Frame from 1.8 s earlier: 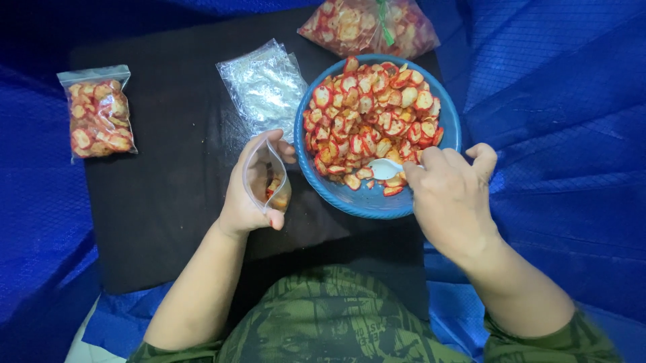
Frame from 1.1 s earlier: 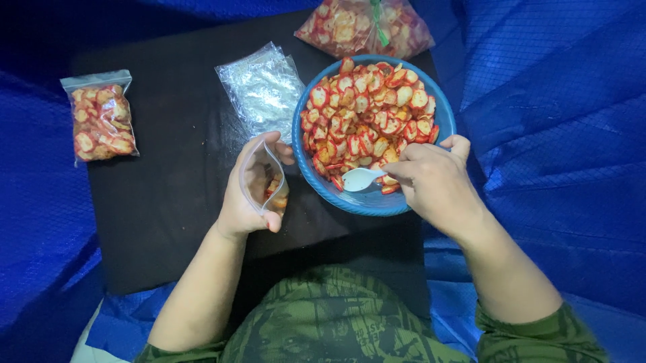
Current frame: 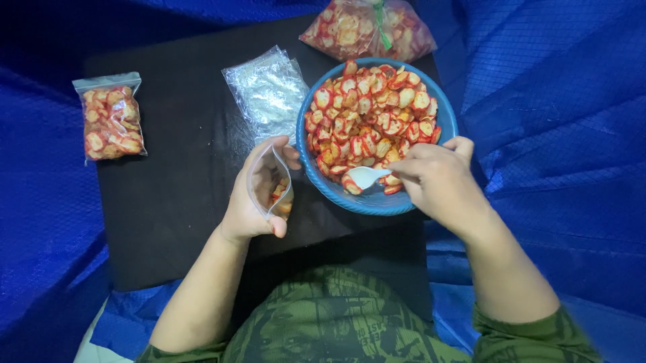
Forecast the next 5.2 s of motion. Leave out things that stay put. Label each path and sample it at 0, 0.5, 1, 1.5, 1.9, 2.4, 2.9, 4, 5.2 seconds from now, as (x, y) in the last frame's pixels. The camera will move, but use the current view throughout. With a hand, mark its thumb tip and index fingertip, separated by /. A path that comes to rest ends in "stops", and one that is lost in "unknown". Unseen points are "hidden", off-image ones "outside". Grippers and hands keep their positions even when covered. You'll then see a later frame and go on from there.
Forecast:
small clear zip bag: (272, 186) (282, 179) (267, 181) (223, 229) (245, 230) (254, 173) (260, 182) (258, 185) (261, 179)
white plastic spoon: (387, 172) (393, 152) (340, 149) (401, 183) (386, 174) stops
left hand: (289, 243)/(284, 138) (299, 224)/(289, 136) (277, 232)/(286, 144) (158, 255)/(249, 171) (186, 277)/(277, 178) (270, 206)/(263, 181) (255, 201)/(258, 198) (260, 218)/(255, 207) (246, 205)/(250, 199)
right hand: (398, 171)/(390, 174) (411, 155)/(402, 153) (371, 158)/(345, 160) (360, 214)/(362, 182) (269, 256)/(268, 206) (278, 209)/(271, 181) (288, 201)/(279, 196) (289, 204)/(276, 198) (292, 193)/(287, 188)

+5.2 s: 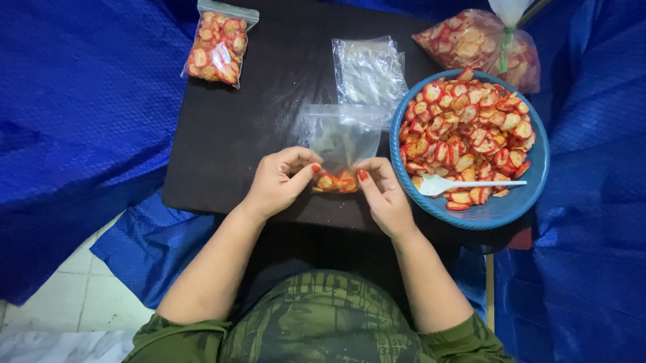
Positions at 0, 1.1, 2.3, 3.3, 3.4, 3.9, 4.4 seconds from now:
small clear zip bag: (340, 147) (329, 191) (363, 175) (334, 145) (339, 142) (348, 142) (350, 144)
left hand: (317, 166)/(322, 162) (307, 190)/(310, 167) (333, 190)/(328, 184) (321, 177)/(310, 156) (329, 181)/(316, 164) (324, 182)/(316, 147) (325, 183)/(314, 146)
right hand: (364, 171)/(359, 165) (340, 204)/(333, 203) (366, 187)/(361, 185) (357, 224)/(373, 161) (344, 210)/(362, 161) (352, 185)/(352, 172) (353, 186)/(353, 173)

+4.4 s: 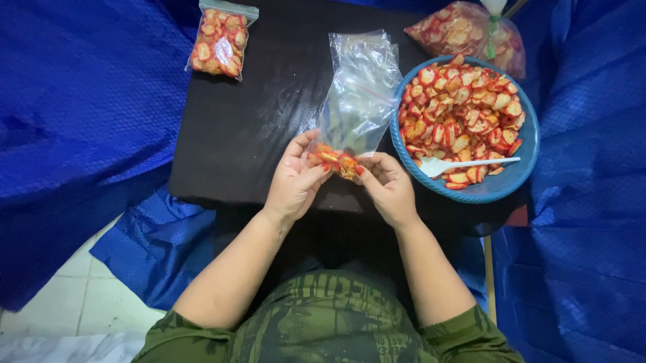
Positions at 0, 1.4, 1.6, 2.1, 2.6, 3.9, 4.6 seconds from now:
small clear zip bag: (351, 128) (342, 137) (344, 137) (332, 141) (342, 136) (354, 145) (372, 120)
left hand: (329, 166)/(316, 131) (324, 153)/(319, 149) (326, 156)/(321, 147) (308, 151)/(295, 128) (333, 215)/(336, 191) (369, 182)/(347, 121) (398, 160)/(374, 82)
right hand: (356, 168)/(355, 156) (357, 170)/(350, 163) (354, 171)/(351, 159) (353, 165)/(354, 162) (355, 169)/(352, 170) (368, 155)/(357, 142) (438, 97)/(407, 107)

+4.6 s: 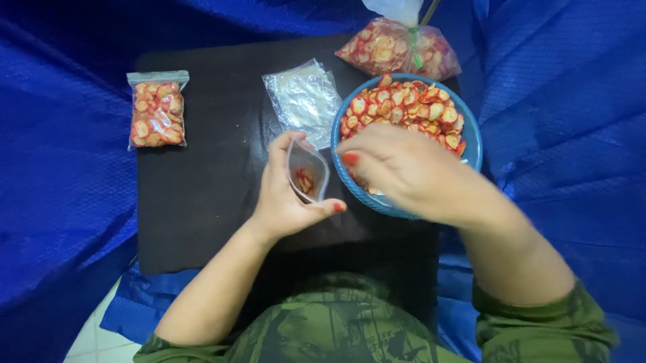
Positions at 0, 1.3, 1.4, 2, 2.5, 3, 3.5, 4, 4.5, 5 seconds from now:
white plastic spoon: hidden (421, 166) (416, 156) (405, 150) (402, 194) (402, 185) (406, 183) (401, 181) (405, 186) (421, 179)
left hand: (339, 206)/(301, 136) (322, 212)/(328, 135) (326, 214)/(330, 137) (332, 220)/(326, 133) (332, 225)/(326, 141) (338, 232)/(326, 138) (336, 230)/(322, 139) stops
right hand: (351, 153)/(334, 157) (445, 171)/(445, 166) (450, 158)/(449, 153) (439, 148)/(431, 149) (415, 200)/(417, 199) (416, 191)/(410, 188) (421, 190)/(416, 185) (414, 187)/(411, 183) (423, 193)/(418, 188) (438, 187)/(434, 181)

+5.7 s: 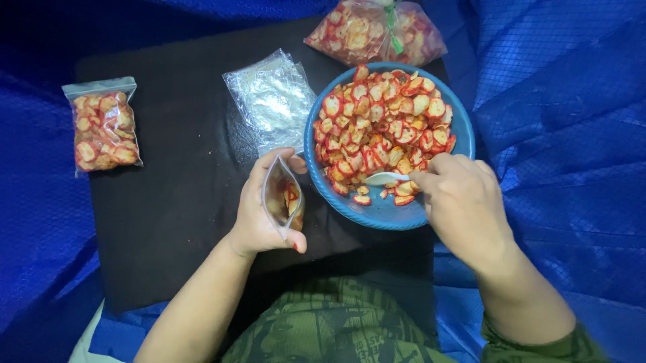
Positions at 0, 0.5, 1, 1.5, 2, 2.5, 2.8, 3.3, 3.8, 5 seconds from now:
white plastic spoon: (402, 177) (393, 193) (410, 181) (397, 187) (397, 171) (369, 166) (415, 197) (391, 194) (410, 184) (421, 189)
left hand: (311, 253)/(289, 149) (314, 251)/(290, 149) (314, 252)/(290, 148) (313, 250)/(291, 148) (303, 246)/(292, 154) (284, 261)/(287, 153) (292, 258)/(287, 159) (298, 264)/(289, 156) (290, 255)/(287, 158) (290, 256)/(288, 159)
right hand: (420, 184)/(420, 189) (414, 195)/(405, 190) (426, 195)/(422, 186) (417, 187)/(409, 192) (426, 176)/(414, 168) (412, 185)/(385, 165) (446, 203)/(439, 207) (409, 197)/(398, 194) (434, 192)/(426, 178) (441, 199)/(436, 200)

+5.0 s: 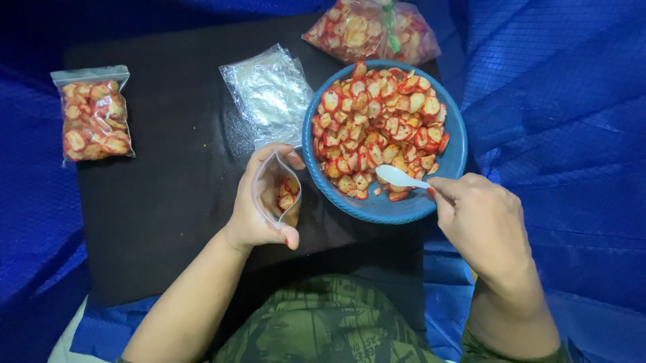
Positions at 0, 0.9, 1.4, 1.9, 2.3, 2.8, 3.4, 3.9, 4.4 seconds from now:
white plastic spoon: (416, 184) (405, 158) (403, 162) (356, 168) (408, 168) (406, 185) (409, 182) (392, 183) (361, 155)
right hand: (436, 194)/(431, 194) (424, 168)/(416, 160) (429, 171)/(421, 158) (394, 187)/(372, 168) (436, 187)/(423, 171) (428, 185)/(426, 197) (426, 188)/(422, 179) (415, 186)/(404, 180) (394, 156)/(377, 153)

